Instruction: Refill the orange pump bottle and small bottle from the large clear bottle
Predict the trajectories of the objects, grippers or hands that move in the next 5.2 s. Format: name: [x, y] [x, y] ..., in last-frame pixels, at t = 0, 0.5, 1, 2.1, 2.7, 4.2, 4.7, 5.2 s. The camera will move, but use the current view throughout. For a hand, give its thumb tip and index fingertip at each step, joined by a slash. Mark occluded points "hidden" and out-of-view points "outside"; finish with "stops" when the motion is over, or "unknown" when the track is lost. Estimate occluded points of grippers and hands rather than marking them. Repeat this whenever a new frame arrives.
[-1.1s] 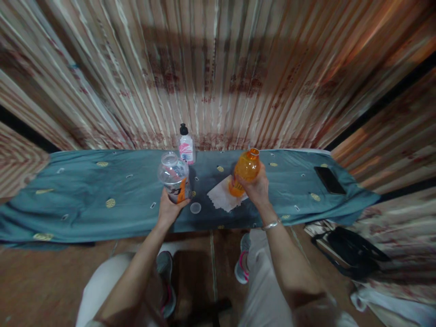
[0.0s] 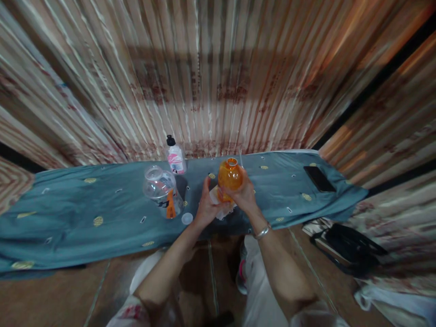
orange bottle: [230, 179] [230, 177] [230, 177] [203, 180] [204, 180] [214, 182] stops
white tissue: [223, 205] [223, 205] [223, 205] [223, 205] [224, 195] [174, 168] [182, 168] [193, 168]
left hand: [230, 203]/[209, 178] [235, 200]/[218, 174] [240, 194]/[224, 174] [215, 195]/[199, 179] [216, 195]/[201, 179] [223, 196]/[210, 178] [215, 181]/[211, 175] [223, 194]/[212, 177]
right hand: [221, 185]/[233, 166] [223, 184]/[235, 166] [240, 176]/[237, 168] [238, 190]/[240, 182] [223, 198]/[220, 199] [201, 162]/[200, 164] unknown

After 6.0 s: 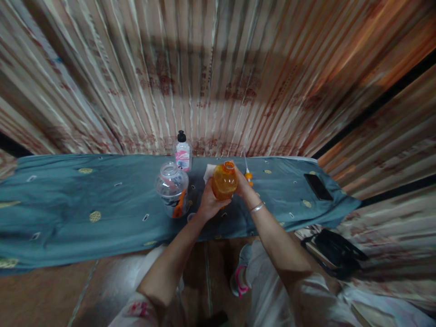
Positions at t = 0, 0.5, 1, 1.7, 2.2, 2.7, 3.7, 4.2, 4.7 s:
white tissue: [211, 173] [233, 184] [233, 187] [232, 191] [237, 191] [241, 185] [239, 207] [241, 198] [240, 202]
right hand: [228, 155]/[220, 169] [224, 194]/[237, 175] [245, 164]/[232, 174] [237, 188]/[240, 175] [244, 158]/[230, 170] [253, 175]/[239, 167] [243, 193]/[242, 194] [235, 189]/[233, 188] [241, 177]/[249, 173]

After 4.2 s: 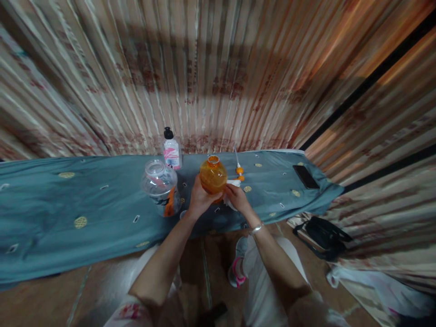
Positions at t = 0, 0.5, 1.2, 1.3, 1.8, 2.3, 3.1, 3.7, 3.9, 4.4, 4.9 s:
orange pump head with tube: [240, 171] [238, 169] [288, 196] [304, 199] [337, 176] [245, 136] [222, 153] stops
right hand: [226, 184]/[225, 183] [233, 172]/[240, 168] [287, 201]/[282, 189] [302, 205]/[295, 192] [340, 180]/[330, 166] [276, 80]/[254, 109] [225, 139]/[227, 142] [222, 168]/[219, 153] [222, 165]/[218, 153] [220, 166]/[217, 156] [218, 166]/[220, 156]

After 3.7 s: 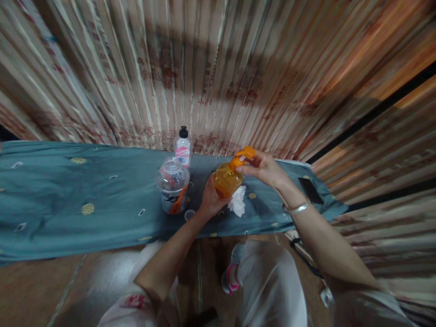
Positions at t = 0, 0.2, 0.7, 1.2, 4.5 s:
right hand: [237, 172]/[234, 157] [237, 170]/[233, 157] [235, 170]/[231, 160] [231, 170]/[233, 160] [229, 173]/[245, 150]

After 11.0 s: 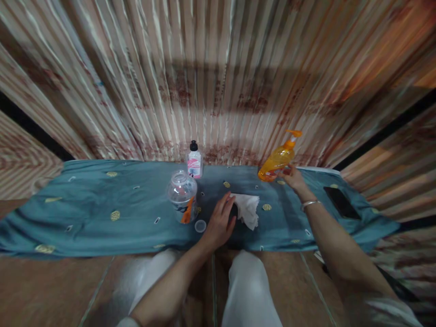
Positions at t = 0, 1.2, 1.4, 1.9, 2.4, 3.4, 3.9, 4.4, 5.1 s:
white tissue: [247, 209] [234, 210] [234, 209] [242, 214] stops
small bottle with pink label and black cap: [194, 162] [194, 162] [194, 162] [194, 162] [203, 165] [230, 183] [239, 193] stops
left hand: [232, 216]/[236, 197] [225, 225]/[230, 210] [227, 227]/[231, 212] [225, 221]/[230, 216] [224, 214]/[213, 192] [239, 205]/[217, 180] [240, 214]/[225, 187] stops
right hand: [272, 172]/[278, 164] [246, 199]/[242, 197] [244, 201]/[241, 196] [198, 169]/[206, 152] [199, 166]/[209, 161] [232, 180]/[239, 173] [241, 176]/[245, 176] [245, 177]/[244, 174] [242, 179]/[247, 175]

